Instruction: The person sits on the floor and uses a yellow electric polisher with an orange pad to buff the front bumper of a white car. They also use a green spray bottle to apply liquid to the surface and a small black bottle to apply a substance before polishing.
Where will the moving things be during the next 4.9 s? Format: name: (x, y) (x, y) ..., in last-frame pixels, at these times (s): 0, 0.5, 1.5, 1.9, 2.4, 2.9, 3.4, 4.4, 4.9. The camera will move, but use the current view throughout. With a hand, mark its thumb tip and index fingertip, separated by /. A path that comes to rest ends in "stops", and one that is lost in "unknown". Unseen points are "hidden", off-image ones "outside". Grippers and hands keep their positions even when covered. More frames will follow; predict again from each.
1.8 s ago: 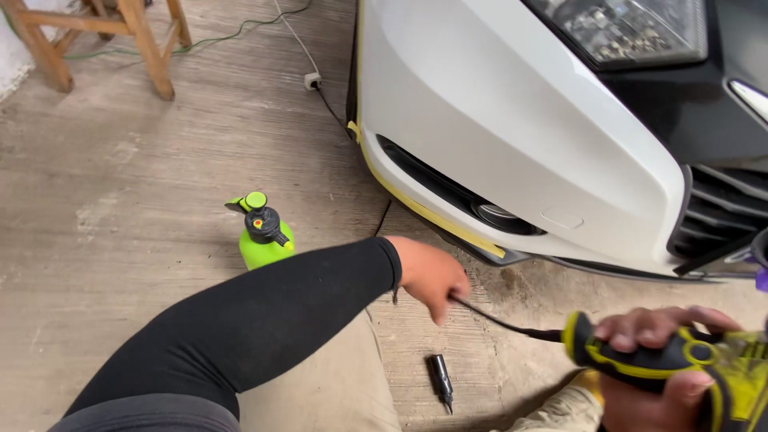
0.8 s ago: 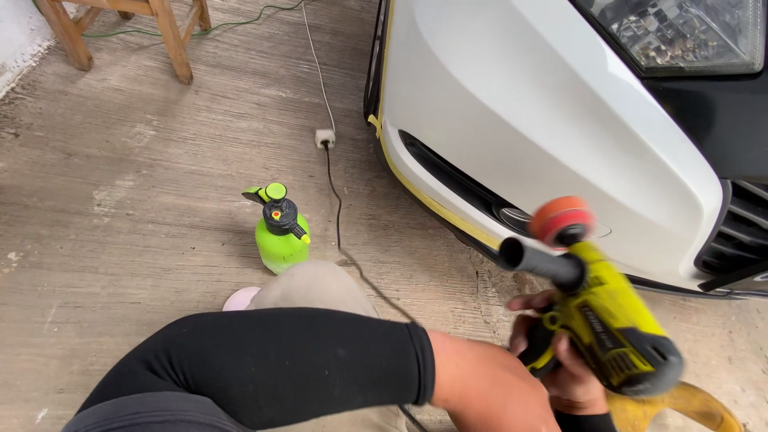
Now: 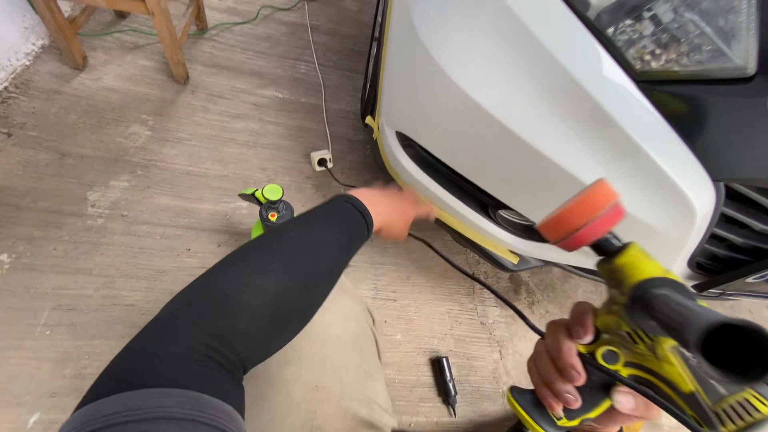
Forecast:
yellow electric polisher with orange pad: (654, 324) (621, 316) (664, 310) (587, 306) (583, 317) (598, 308) (748, 335) (581, 334) (655, 333)
black power cord: (462, 271) (426, 336) (559, 294) (530, 313) (511, 289) (526, 273) (608, 288) (470, 266) (542, 279)
white extension cord with socket: (322, 160) (334, 242) (342, 214) (432, 388) (406, 298) (462, 340) (522, 337) (473, 371) (511, 357)
left hand: (391, 224)/(429, 219) (503, 307)/(480, 318) (403, 263)/(378, 254) (507, 376)/(481, 403) (478, 262)/(460, 277) (489, 280)/(483, 261) (374, 224)/(366, 223) (416, 265)/(415, 252) (474, 290)/(441, 293)
right hand: (618, 397)/(589, 333) (558, 340)/(551, 293) (635, 365)/(605, 306) (572, 332)/(545, 301) (578, 361)/(538, 325) (584, 351)/(546, 310) (713, 402)/(689, 331) (529, 381)/(516, 319) (606, 358)/(580, 312)

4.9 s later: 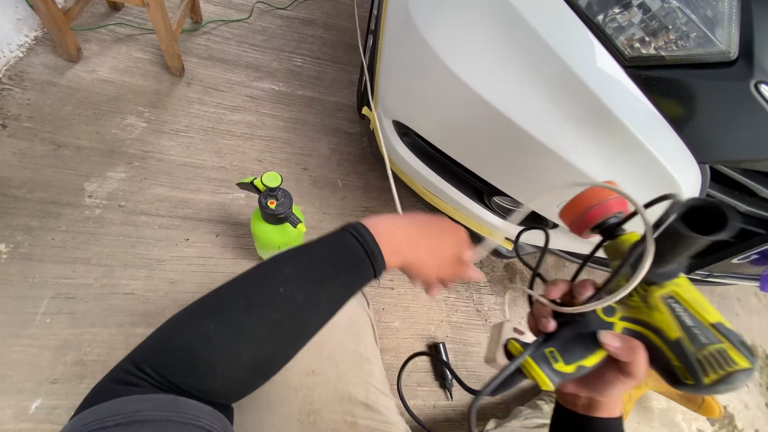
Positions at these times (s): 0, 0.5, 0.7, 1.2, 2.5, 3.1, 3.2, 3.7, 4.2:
yellow electric polisher with orange pad: (654, 312) (601, 317) (643, 311) (702, 317) (671, 300) (568, 305) (557, 304) (605, 315) (637, 330)
black power cord: (540, 264) (530, 259) (546, 284) (569, 281) (553, 297) (518, 269) (500, 297) (526, 275) (561, 287)
white extension cord with socket: (509, 342) (471, 361) (470, 363) (503, 346) (496, 372) (455, 355) (440, 362) (452, 372) (480, 361)
left hand: (471, 278)/(438, 283) (495, 293)/(492, 284) (451, 296)/(486, 264) (412, 224)/(395, 219) (408, 235)/(406, 204) (499, 242)/(506, 272) (506, 227)/(510, 255) (414, 293)/(435, 273) (410, 255)/(381, 263)
right hand: (606, 339)/(579, 295) (567, 358)/(530, 307) (622, 362)/(584, 313) (669, 362)/(632, 311) (685, 382)/(645, 320) (540, 343)/(513, 306) (537, 346)/(498, 300) (592, 357)/(555, 320) (614, 357)/(584, 319)

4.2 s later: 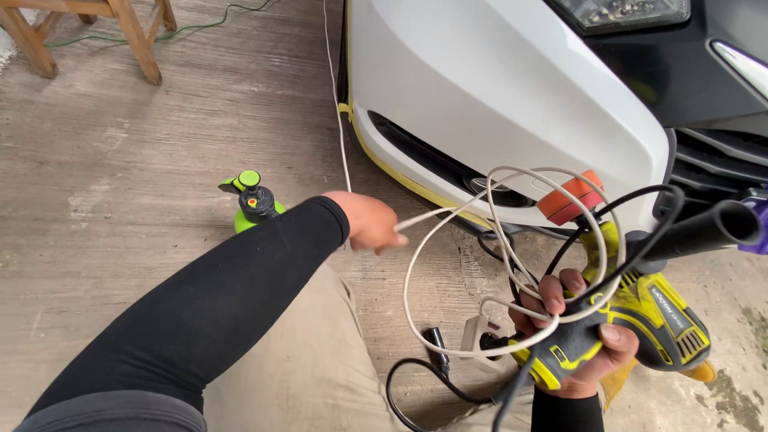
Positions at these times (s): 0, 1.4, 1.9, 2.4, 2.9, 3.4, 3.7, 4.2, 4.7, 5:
yellow electric polisher with orange pad: (630, 300) (638, 302) (596, 318) (617, 324) (486, 312) (465, 320) (462, 322) (436, 299) (407, 264) (438, 258)
black power cord: (554, 262) (538, 280) (492, 316) (582, 264) stops
white extension cord with socket: (482, 341) (475, 384) (470, 394) (513, 306) (558, 301) stops
green spray bottle: (256, 206) (256, 206) (256, 206) (256, 206) (256, 206) (256, 206) (256, 206) (256, 206) (280, 263) (287, 270)
left hand: (401, 242)/(374, 253) (400, 240)/(383, 238) (407, 271)/(384, 282) (448, 255)/(448, 235) (438, 265)/(426, 252) (416, 290)/(411, 273) (410, 243)/(404, 227) (246, 236)/(242, 236) (252, 242)/(261, 232) (272, 266)/(265, 243)
right hand: (608, 329)/(576, 293) (620, 354)/(576, 311) (574, 350)/(536, 320) (547, 334)/(559, 319) (456, 333)/(460, 327) (436, 339)/(437, 339) (435, 342)/(437, 339) (409, 331)/(405, 320) (380, 311)/(378, 283) (400, 291)/(391, 275)

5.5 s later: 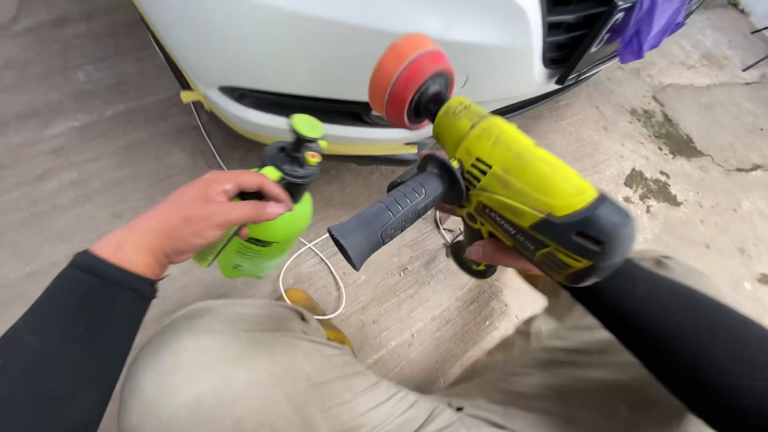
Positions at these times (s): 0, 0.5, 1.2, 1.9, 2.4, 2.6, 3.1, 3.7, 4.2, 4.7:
yellow electric polisher with orange pad: (516, 180) (585, 238) (503, 218) (507, 232) (475, 245) (469, 249) (471, 218) (502, 160) (536, 120) (627, 38)
green spray bottle: (266, 210) (436, 270) (498, 175) (478, 200) (431, 224) (427, 230) (432, 211) (474, 181) (505, 121) (624, 48)
small black bottle: hidden hidden (425, 297) (359, 299) (353, 315) (344, 319) (345, 291) (367, 234) (394, 203) (465, 166)
small dark wooden stool: hidden hidden hidden hidden (536, 192) (536, 192) (509, 229) (592, 200) (691, 101) outside
left hand: (272, 212)/(283, 211) (459, 181)/(474, 221) (499, 194)/(503, 200) (460, 207)/(469, 222) (437, 252)/(438, 248) (432, 256)/(437, 251) (439, 234)/(440, 230) (477, 168)/(478, 174) (519, 120)/(516, 129) (641, 35)/(630, 45)
right hand: (423, 275)/(412, 216) (588, 205)/(542, 223) (542, 205)/(525, 188) (502, 236)/(498, 228) (462, 253)/(468, 243) (459, 266)/(471, 257) (470, 289)/(481, 289) (515, 299)/(530, 300) (606, 209)/(619, 213) (717, 95)/(721, 92)

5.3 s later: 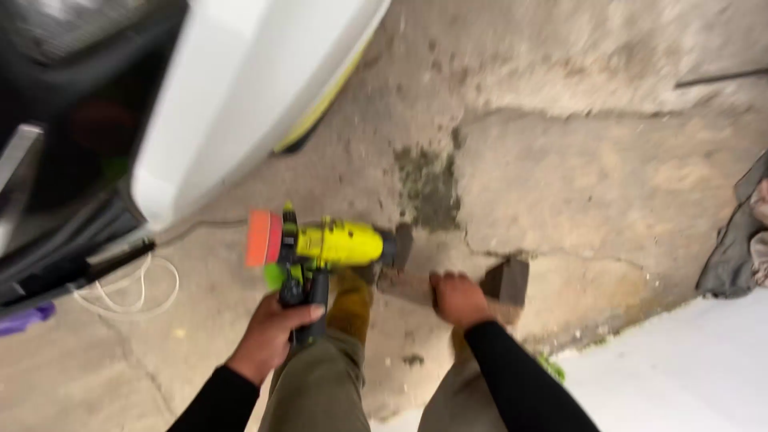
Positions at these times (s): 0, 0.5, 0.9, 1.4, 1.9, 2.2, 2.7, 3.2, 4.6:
yellow electric polisher with orange pad: (334, 245) (371, 203) (396, 235) (395, 253) (401, 282) (394, 265) (371, 210) (388, 218) (352, 326)
green spray bottle: (282, 274) (349, 210) (358, 247) (344, 282) (344, 354) (324, 348) (299, 352) (296, 306) (276, 375)
small black bottle: (294, 294) (346, 241) (366, 267) (356, 283) (345, 320) (329, 319) (297, 340) (297, 324) (303, 331)
small dark wooden stool: (450, 282) (432, 272) hidden hidden hidden hidden hidden hidden hidden
left hand: (312, 321)/(316, 301) (367, 254)/(365, 239) (382, 279)/(380, 269) (370, 292)/(371, 279) (369, 324)/(363, 314) (353, 316)/(347, 314) (323, 338)/(316, 334) (316, 327)/(309, 321) (309, 325)/(306, 329)
right hand: (436, 301)/(437, 289) (433, 306)/(424, 291) (423, 237)/(428, 242) (389, 254)/(366, 233) (395, 295)/(373, 261) (390, 276)/(369, 238) (371, 220)/(363, 194) (383, 231)/(385, 206) (322, 314)/(309, 275)

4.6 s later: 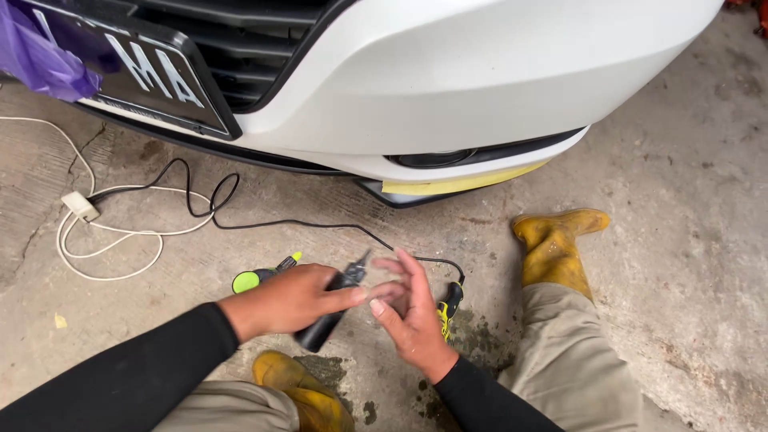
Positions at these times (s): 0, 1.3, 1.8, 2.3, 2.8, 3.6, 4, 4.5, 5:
small black bottle: (332, 306) (310, 340) (281, 298) (268, 297) (275, 294) (272, 290) (268, 282) (232, 266) (240, 263)
left hand: (357, 299)/(328, 313) (321, 374)/(347, 296) (303, 345)/(315, 281) (289, 346)/(302, 278) (295, 340)/(308, 277) (291, 336)/(305, 275) (292, 323)/(302, 260) (272, 307)/(273, 239) (277, 306)/(281, 239)
right hand: (372, 306)/(398, 250) (337, 297)/(336, 305) (337, 288)/(328, 236) (368, 205)/(339, 185) (287, 194)/(256, 168) (294, 181)/(263, 141) (297, 177)/(269, 122) (332, 114)/(370, 54) (362, 176)/(373, 139)

